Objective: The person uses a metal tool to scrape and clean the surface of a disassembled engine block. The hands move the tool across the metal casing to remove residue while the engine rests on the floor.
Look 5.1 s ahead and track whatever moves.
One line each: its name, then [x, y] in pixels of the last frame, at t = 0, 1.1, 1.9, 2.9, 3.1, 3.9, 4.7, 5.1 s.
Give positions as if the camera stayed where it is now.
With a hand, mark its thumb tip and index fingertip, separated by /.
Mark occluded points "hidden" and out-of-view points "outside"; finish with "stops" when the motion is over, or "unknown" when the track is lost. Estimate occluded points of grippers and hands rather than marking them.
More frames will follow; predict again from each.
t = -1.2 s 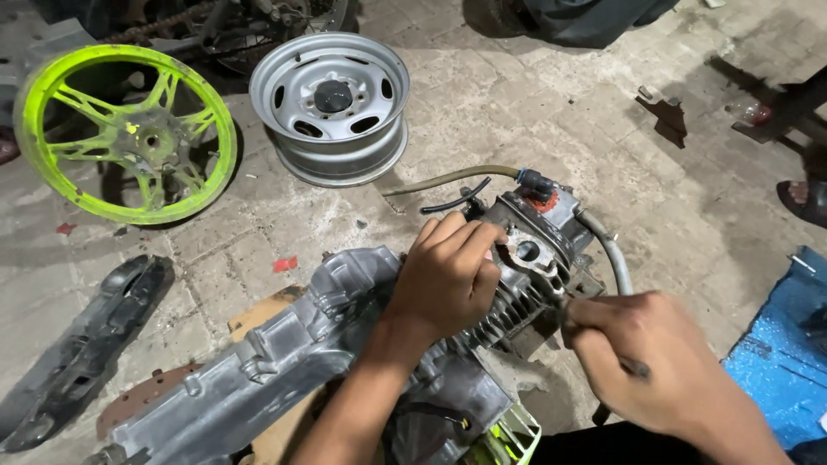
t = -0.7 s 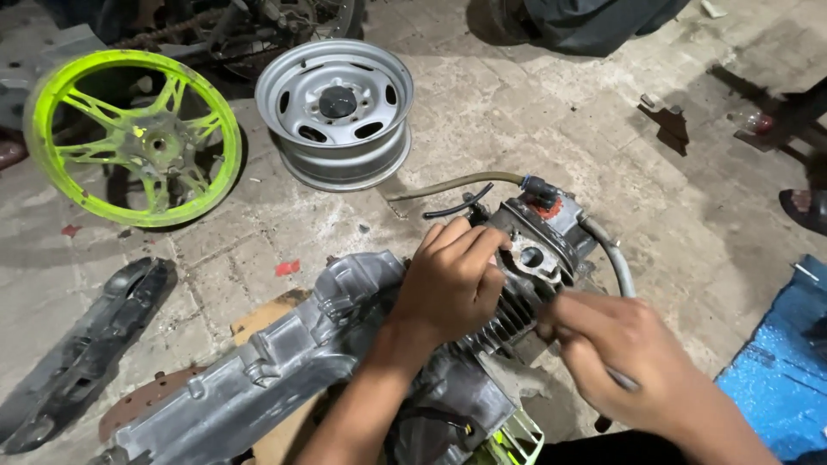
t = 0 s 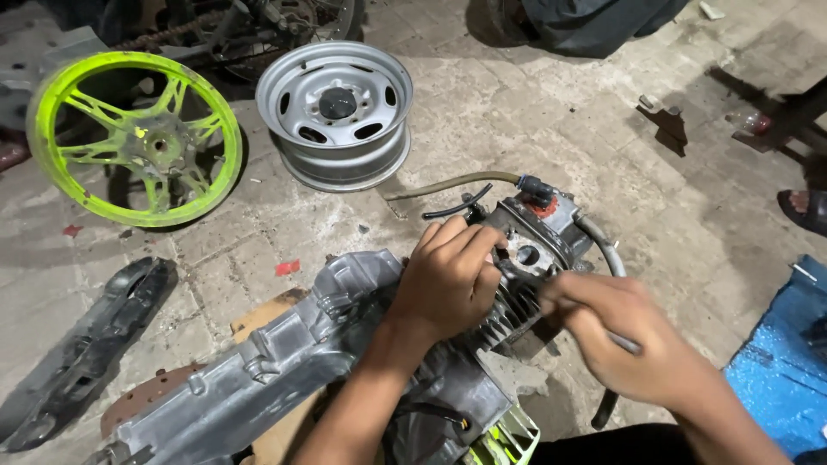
long metal scraping tool: [572, 307] [582, 347] [597, 360] [566, 355] [571, 355] [555, 352] [568, 356] [554, 335]
right hand: [576, 308]/[544, 325] [592, 363]/[558, 360] [610, 378]/[579, 378] [575, 373]/[569, 381] [584, 378]/[569, 385] [557, 365]/[546, 370] [568, 368]/[559, 377] [556, 344]/[536, 348]

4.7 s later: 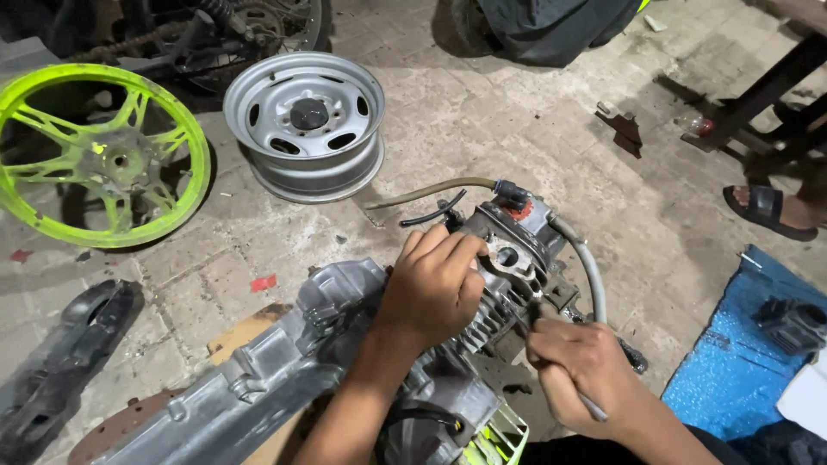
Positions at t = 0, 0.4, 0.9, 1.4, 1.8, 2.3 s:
long metal scraping tool: [550, 354] [536, 334] [564, 348] [548, 359] [551, 368] [538, 353]
right hand: [552, 365]/[543, 375] [539, 342]/[521, 348] [563, 352]/[552, 365] [549, 366]/[534, 374] [552, 373]/[527, 379] [540, 358]/[526, 368]

